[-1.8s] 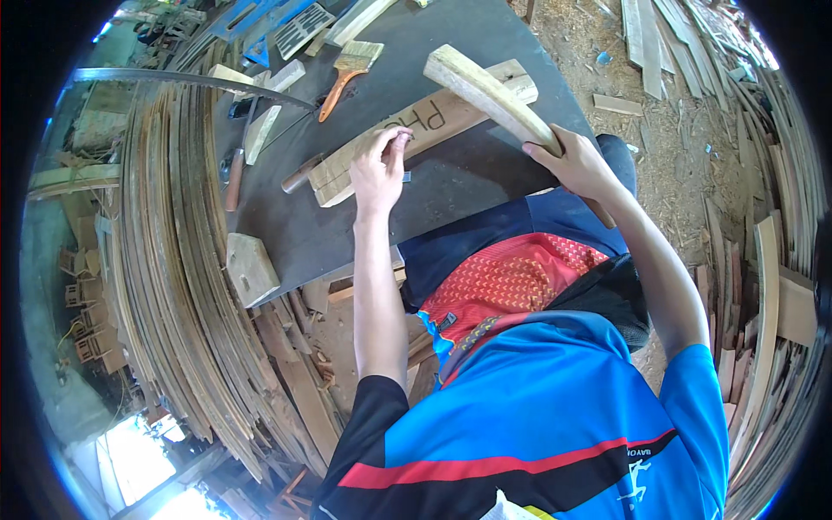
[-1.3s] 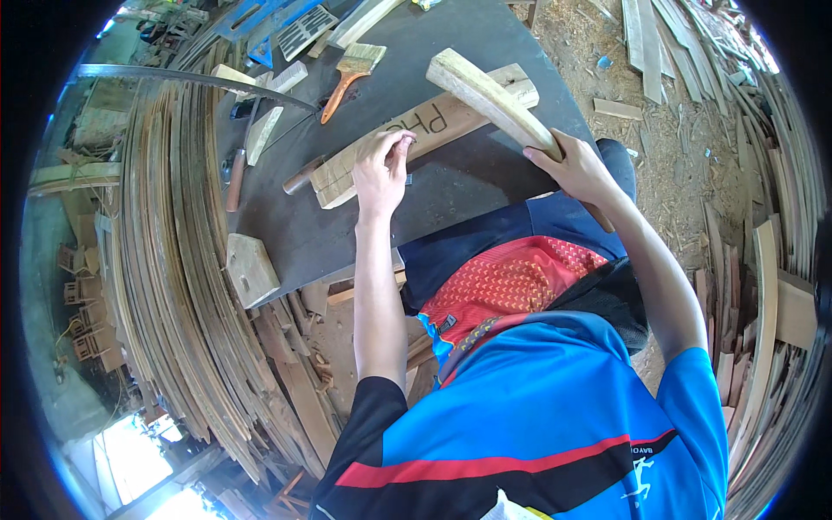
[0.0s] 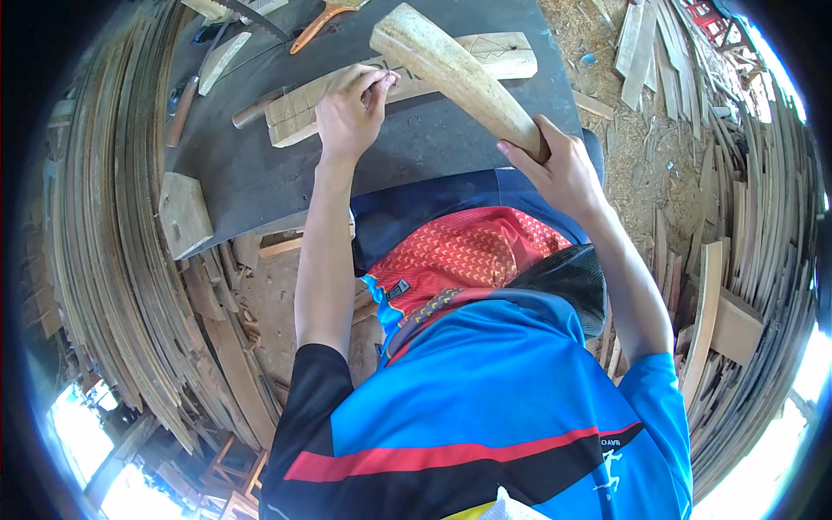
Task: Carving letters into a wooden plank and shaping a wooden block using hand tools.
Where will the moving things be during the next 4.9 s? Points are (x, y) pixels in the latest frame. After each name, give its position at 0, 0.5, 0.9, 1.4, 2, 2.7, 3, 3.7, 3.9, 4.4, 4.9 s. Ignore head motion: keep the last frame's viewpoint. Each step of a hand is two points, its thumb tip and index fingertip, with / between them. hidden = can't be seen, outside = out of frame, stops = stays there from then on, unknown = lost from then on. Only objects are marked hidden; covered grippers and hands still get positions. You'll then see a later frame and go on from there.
long wooden club mallet: (484, 99) (480, 113) (483, 113) (484, 100) (502, 106) stops
small thin metal nail strip: (395, 81) (393, 82) (396, 81) (399, 81) (399, 78) (404, 84) (398, 82) (379, 64) stops
left hand: (389, 78)/(387, 79) (388, 78)/(384, 79) (388, 81)/(387, 80) (392, 81)/(389, 79) (392, 80)/(390, 78) (401, 90)/(400, 80) (398, 87)/(395, 83) (378, 63)/(376, 58) (384, 64)/(379, 61) stops
right hand: (500, 150)/(531, 148) (495, 157)/(523, 152) (496, 156)/(526, 151) (494, 163)/(527, 161) (515, 162)/(542, 165) (504, 131)/(529, 145) (505, 131)/(529, 146) (501, 131)/(524, 142) stops

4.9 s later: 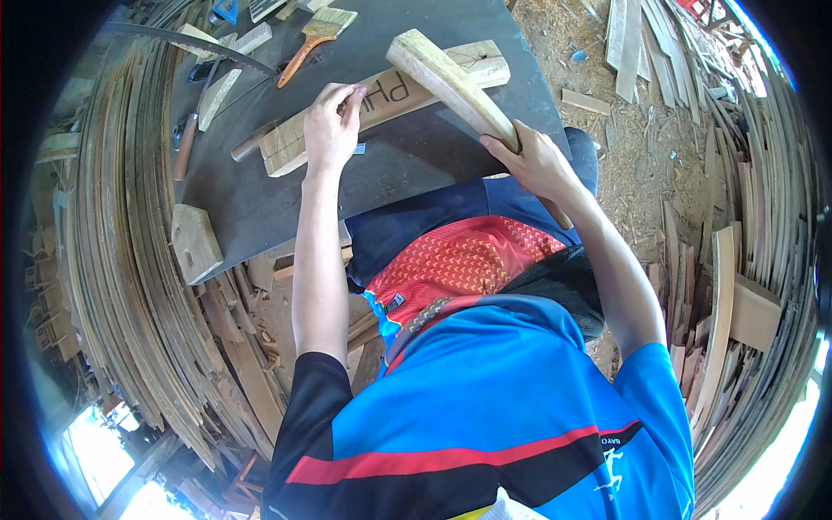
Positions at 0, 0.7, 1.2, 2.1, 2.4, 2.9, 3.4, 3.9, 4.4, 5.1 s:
long wooden club mallet: (478, 110) (450, 116) (450, 124) (487, 97) (478, 108) (462, 109) (503, 95) (512, 102) (510, 102) (454, 103)
left hand: (363, 89)/(362, 88) (365, 97)/(362, 97) (364, 103)/(360, 102) (367, 93)/(366, 89) (347, 98)/(347, 82) (357, 108)/(347, 99) (361, 77)/(360, 65) (367, 75)/(365, 71) (360, 89)/(358, 85) (364, 92)/(362, 85)
right hand: (483, 139)/(510, 146) (472, 153)/(502, 147) (469, 162)/(505, 153) (497, 135)/(524, 157) (487, 143)/(514, 160) (476, 146)/(512, 143) (504, 128)/(522, 150) (516, 128)/(529, 153) (514, 127)/(527, 154) (471, 151)/(503, 149)

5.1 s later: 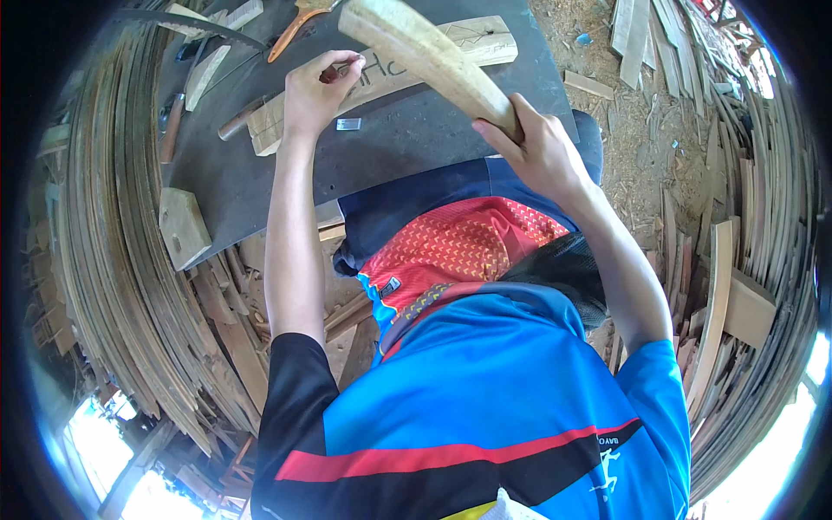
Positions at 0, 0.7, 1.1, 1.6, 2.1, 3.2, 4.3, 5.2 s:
long wooden club mallet: (458, 78) (462, 91) (487, 81) (480, 93) (480, 86) (479, 54) (468, 73) (473, 82)
small thin metal nail strip: (361, 61) (367, 69) (370, 62) (373, 54) (374, 57) (373, 59) (377, 59) (381, 60)
right hand: (475, 129)/(508, 128) (482, 135)/(517, 130) (503, 130)/(538, 141) (493, 132)/(525, 143) (499, 135)/(534, 142) (499, 116)/(541, 124) (488, 127)/(525, 135) (488, 133)/(527, 132)

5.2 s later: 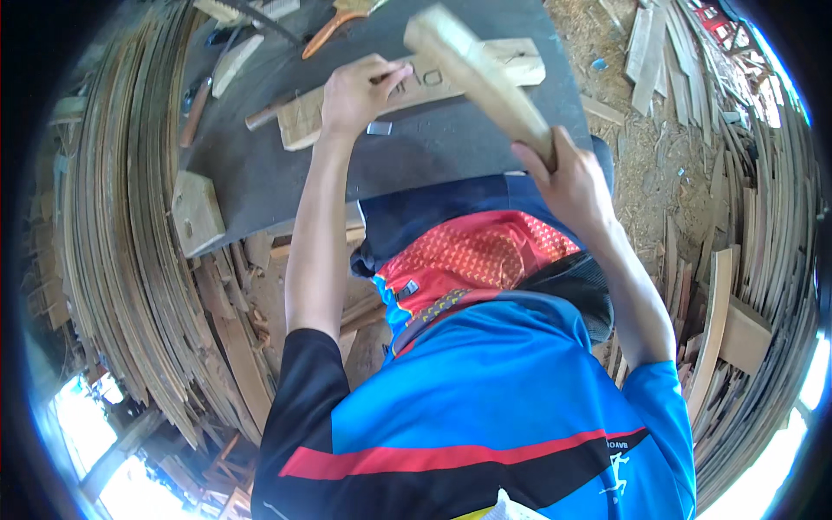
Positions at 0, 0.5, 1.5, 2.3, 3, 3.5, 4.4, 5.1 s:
long wooden club mallet: (499, 97) (488, 114) (498, 106) (499, 101) (494, 99) (499, 95) (522, 87) (512, 94)
left hand: (405, 70)/(397, 66) (402, 76)/(394, 73) (419, 96)/(410, 74) (407, 63)/(415, 59) (406, 78)/(404, 63) (409, 74)/(407, 54) (420, 64)/(410, 51) (420, 65)/(415, 60)
right hand: (510, 148)/(546, 149) (507, 156)/(541, 158) (504, 139)/(533, 150) (512, 135)/(537, 148) (515, 124)/(524, 150) (517, 119)/(527, 148) (530, 120)/(542, 137) (525, 134)/(538, 137)

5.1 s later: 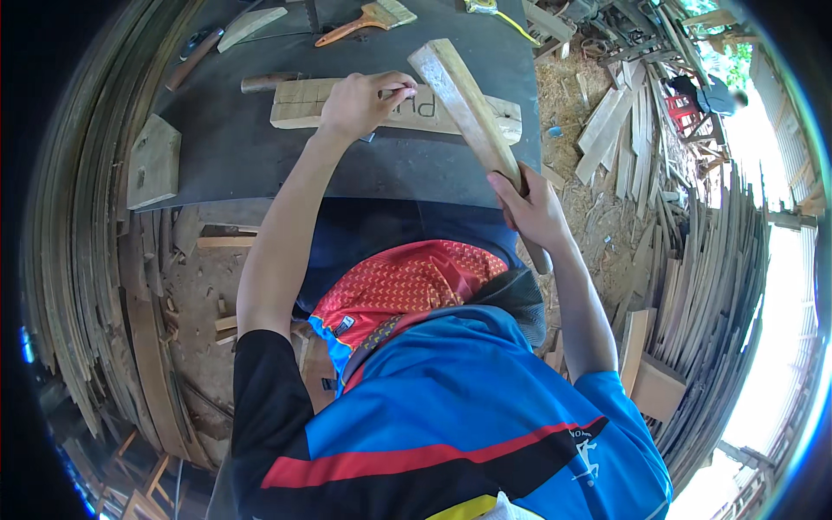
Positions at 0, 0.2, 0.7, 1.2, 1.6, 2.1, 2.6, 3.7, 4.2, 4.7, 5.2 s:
long wooden club mallet: (486, 140) (493, 140) (488, 122) (488, 131) (512, 111) (490, 144) (483, 140) (491, 143) (483, 148) (477, 142) (479, 141)
right hand: (489, 177)/(496, 184) (493, 175)/(501, 184) (492, 167)/(506, 172) (493, 165)/(516, 177) (506, 154)/(516, 170) (504, 182)/(525, 190) (506, 172)/(524, 178) (499, 160)/(495, 190) (490, 171)/(494, 191) stops

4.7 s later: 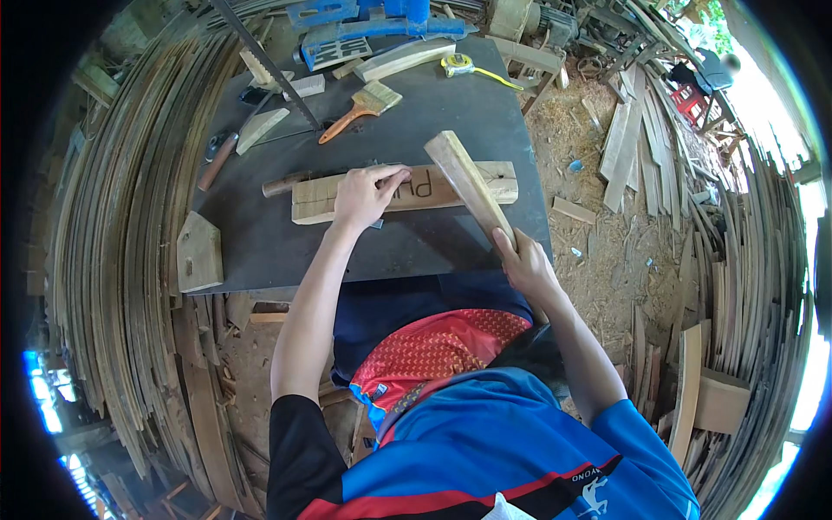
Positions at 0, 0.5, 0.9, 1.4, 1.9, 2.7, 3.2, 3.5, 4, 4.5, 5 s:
long wooden club mallet: (484, 208) (485, 206) (483, 208) (480, 203) (488, 208) (501, 194) (507, 220) (547, 168) (500, 194) (497, 204) (497, 216)
small thin metal nail strip: (407, 174) (414, 178) (415, 180) hidden hidden hidden hidden hidden (370, 182) stops
left hand: (406, 173)/(406, 170) (414, 179)/(412, 174) (412, 182)/(406, 178) (411, 186)/(406, 190) (423, 180)/(417, 178) (425, 182)/(418, 179) (427, 191)/(422, 188) (348, 157)/(353, 149) (304, 237)/(310, 233) (353, 183)/(345, 171) (372, 185)/(367, 182)
right hand: (497, 231)/(507, 250) (499, 231)/(508, 249) (492, 242)/(512, 248) (496, 244)/(521, 252) (499, 246)/(522, 242) (512, 240)/(536, 233) (520, 255)/(542, 243) (555, 225)/(568, 225) (519, 229)/(527, 233) (517, 241)/(526, 251) (515, 254)/(524, 260)

